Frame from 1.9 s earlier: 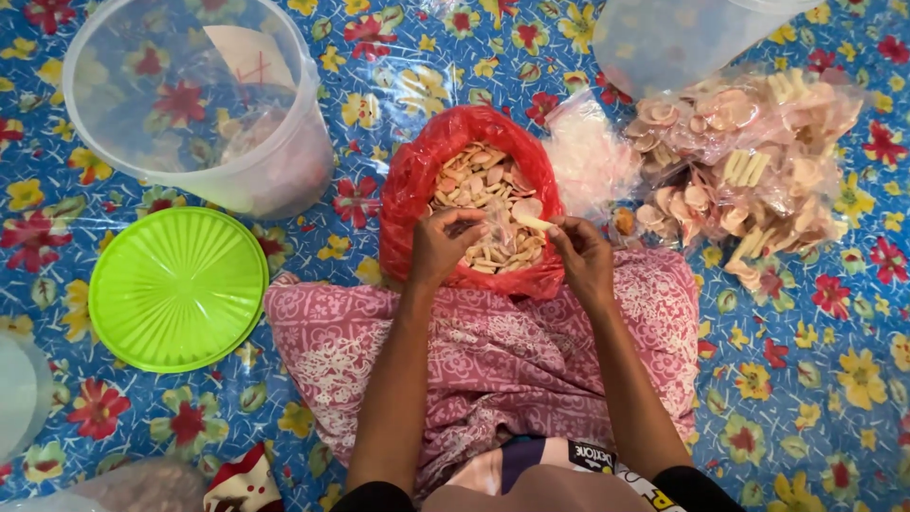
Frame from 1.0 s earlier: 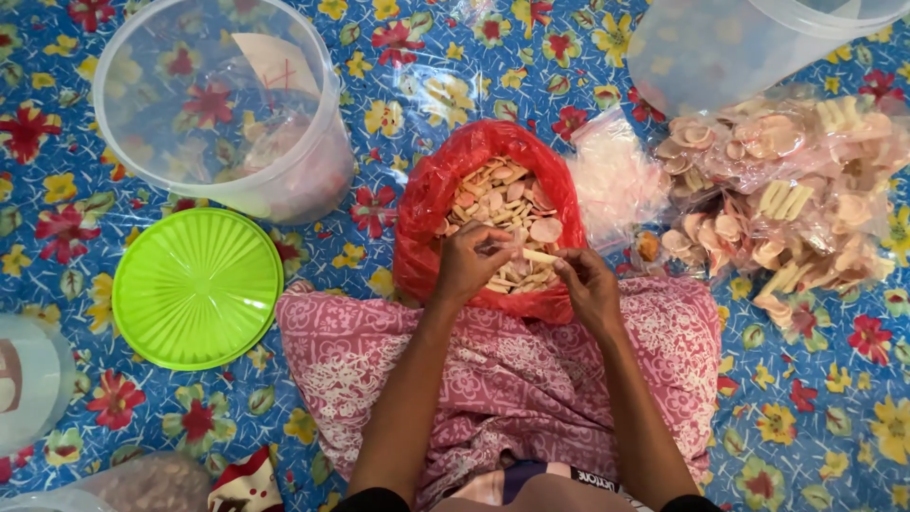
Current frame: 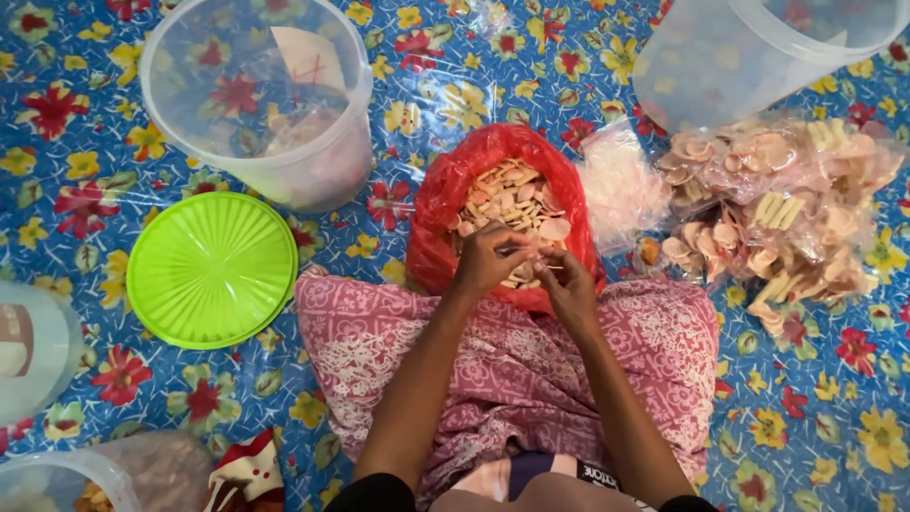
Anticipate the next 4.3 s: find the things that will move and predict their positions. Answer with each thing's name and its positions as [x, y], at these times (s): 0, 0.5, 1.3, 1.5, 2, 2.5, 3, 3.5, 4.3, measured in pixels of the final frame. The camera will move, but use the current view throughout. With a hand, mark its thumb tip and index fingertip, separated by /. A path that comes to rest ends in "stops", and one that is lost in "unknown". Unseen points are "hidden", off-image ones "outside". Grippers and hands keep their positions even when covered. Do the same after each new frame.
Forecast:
small clear zip bag: [532, 256] [536, 259] [545, 254] [546, 255] [548, 254] [531, 258] [519, 242] [535, 258] [542, 266]
left hand: [532, 254]/[530, 240] [536, 261]/[537, 248] [539, 258]/[540, 243] [539, 255]/[541, 241] [543, 265]/[545, 244] [520, 252]/[521, 243] [512, 238]/[509, 229] [526, 255]/[527, 244] [535, 270]/[542, 253]
right hand: [534, 265]/[539, 248] [542, 264]/[544, 250] [541, 259]/[544, 262] [555, 258]/[555, 261] [557, 257]/[545, 253] [550, 275]/[546, 265] [558, 277]/[560, 263] stops

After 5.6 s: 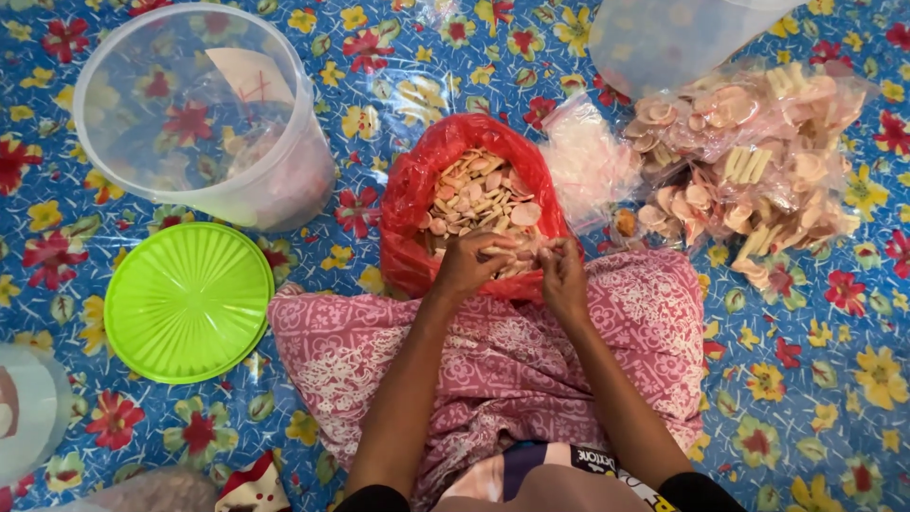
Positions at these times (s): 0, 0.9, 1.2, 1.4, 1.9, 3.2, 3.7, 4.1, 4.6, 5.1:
small clear zip bag: [520, 252] [482, 201] [483, 203] [486, 204] [506, 227] [510, 240] [507, 227] [511, 226] [488, 207] [459, 199]
pale yellow cracker stick: hidden hidden hidden [502, 232] [528, 231] [514, 244] [509, 230] hidden hidden hidden
left hand: [516, 262]/[518, 244] [470, 205]/[466, 194] [474, 209]/[468, 197] [476, 211]/[471, 199] [496, 238]/[491, 219] [509, 258]/[513, 226] [510, 239]/[510, 209] [513, 235]/[518, 205] [470, 218]/[469, 200] [447, 212]/[441, 197]
right hand: [544, 248]/[545, 244] [493, 247]/[491, 238] [487, 257]/[486, 247] [511, 244]/[508, 231] [539, 243]/[538, 230] [533, 237]/[535, 236] [521, 235]/[528, 230] [530, 224]/[535, 222] [529, 222]/[537, 212] [512, 249]/[509, 240]

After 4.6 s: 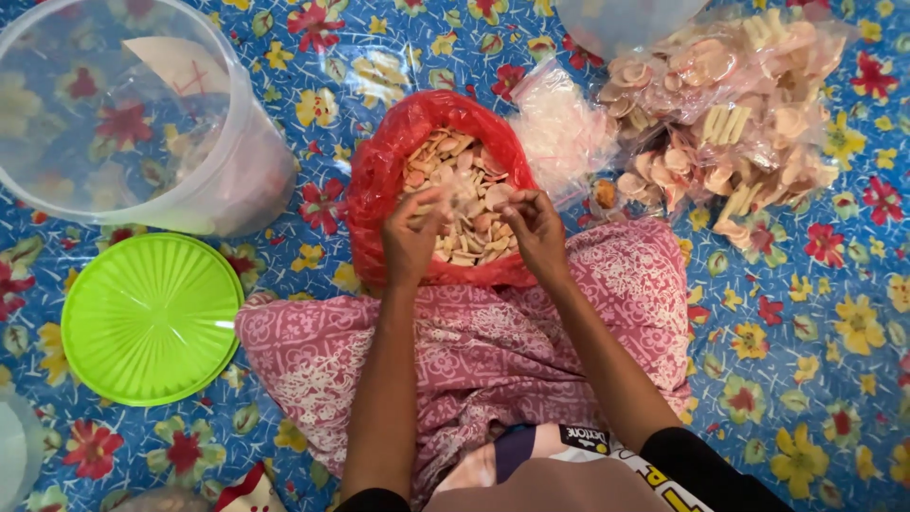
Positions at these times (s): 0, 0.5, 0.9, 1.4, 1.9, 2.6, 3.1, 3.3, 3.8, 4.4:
small clear zip bag: [458, 196] [429, 188] [431, 190] [441, 193] [456, 199] [481, 220] [481, 229] [483, 230] [493, 225] [488, 217]
left hand: [440, 209]/[437, 190] [413, 205]/[406, 190] [413, 203]/[407, 189] [426, 201]/[420, 187] [444, 198]/[440, 181] [471, 225]/[470, 203] [486, 242]/[486, 212] [484, 246]/[487, 213] [490, 243]/[491, 204] [491, 222]/[490, 202]
right hand: [503, 208]/[511, 196] [489, 234]/[485, 224] [435, 249]/[431, 239] [439, 252]/[438, 240] [497, 218]/[507, 211] [514, 223]/[521, 214] [500, 231]/[507, 217] [506, 227]/[509, 219] [521, 217]/[520, 215] [500, 224]/[522, 203]

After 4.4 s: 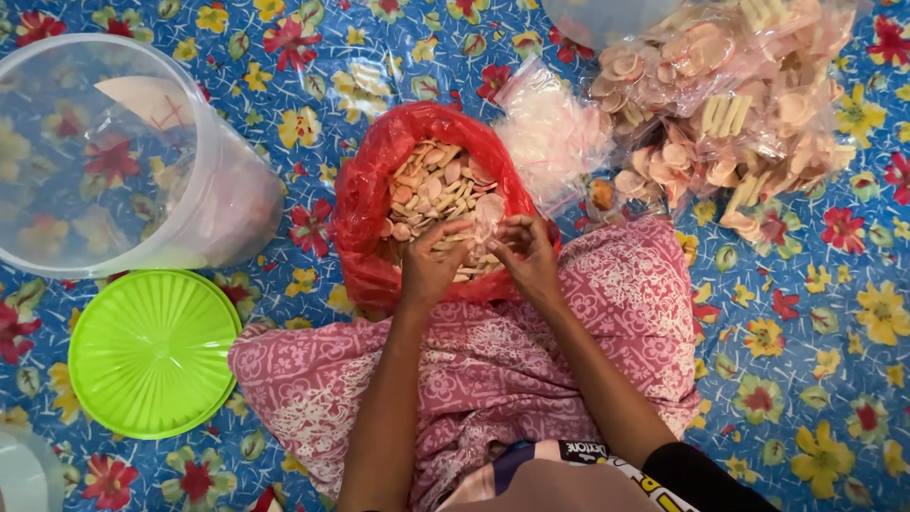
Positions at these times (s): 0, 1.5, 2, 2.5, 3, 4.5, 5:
small clear zip bag: [476, 235] [473, 283] [560, 262] [899, 72] [792, 83] stops
left hand: [476, 245]/[474, 225] [475, 270]/[470, 270] [467, 251]/[459, 233] [468, 246]/[467, 237] [422, 220]/[417, 211] [381, 218]/[381, 205] [387, 211]/[388, 200]
right hand: [487, 244]/[509, 220] [495, 276]/[500, 279] [584, 259]/[578, 265] outside [639, 192]/[645, 183] [577, 144]/[581, 136] [567, 145]/[576, 129]

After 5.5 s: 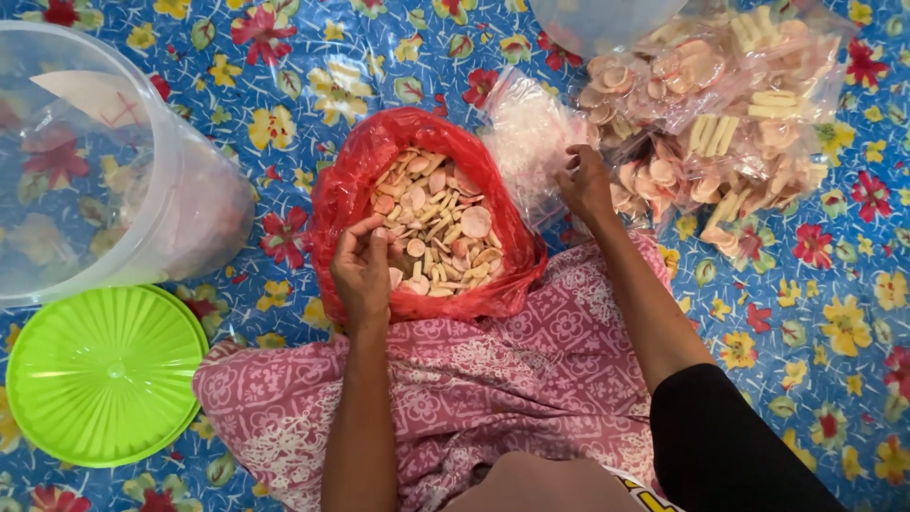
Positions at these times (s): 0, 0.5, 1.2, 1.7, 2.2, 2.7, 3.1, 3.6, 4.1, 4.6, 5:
small clear zip bag: hidden [559, 149] [477, 251] [466, 269] [481, 257] [470, 261] [472, 263] [479, 266] [473, 278] [477, 281] [475, 270]
left hand: [378, 231]/[378, 219] [379, 231]/[380, 220] [451, 264]/[447, 254] [432, 265]/[431, 260] [452, 278]/[435, 250] [475, 270]/[470, 259] [478, 277]/[474, 260] [478, 282]/[478, 279] [473, 293]/[465, 291] [470, 286]/[468, 265] [481, 293]/[476, 263]
right hand: [555, 175]/[567, 153] [564, 168]/[572, 161] [499, 257]/[509, 255] [496, 272]/[502, 272] [510, 259]/[513, 261] [475, 270]/[485, 264] [473, 277]/[477, 267] [488, 269]/[493, 266] [492, 284]/[481, 286] [483, 300]/[490, 262] [490, 283]/[481, 276]

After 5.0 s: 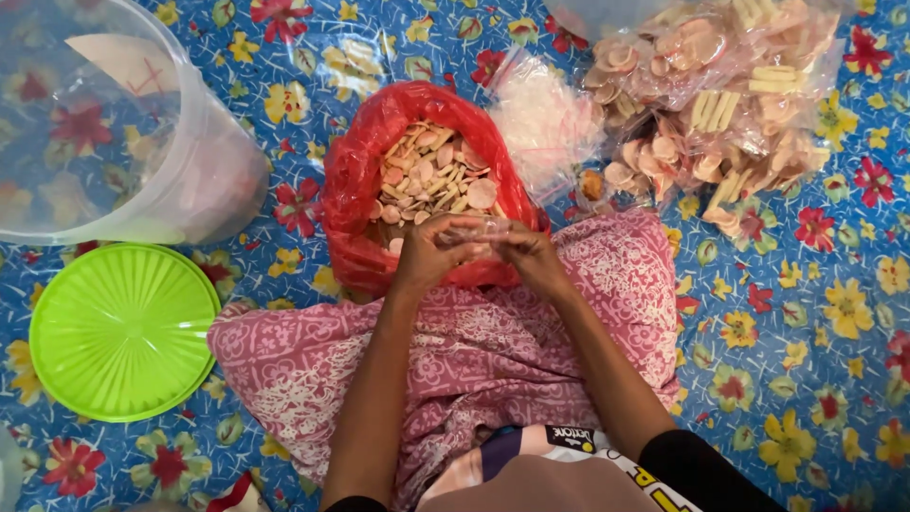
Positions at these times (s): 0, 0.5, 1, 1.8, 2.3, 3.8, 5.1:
small clear zip bag: [481, 233] [438, 191] [448, 204] [479, 235] [474, 228] stops
orange-yellow cracker stick: hidden hidden [497, 215] [500, 228] [495, 227] [471, 228] [463, 231]
left hand: [486, 254]/[481, 225] [430, 203]/[418, 187] [442, 213]/[430, 195] [464, 242]/[460, 223] [460, 235]/[456, 216] [460, 227]/[460, 209] [452, 230]/[454, 215]
right hand: [495, 248]/[486, 240] [501, 233]/[499, 221] [503, 238]/[503, 228] [510, 233]/[516, 226] [513, 228]/[518, 223] [489, 223]/[506, 213] [499, 234]/[502, 223]

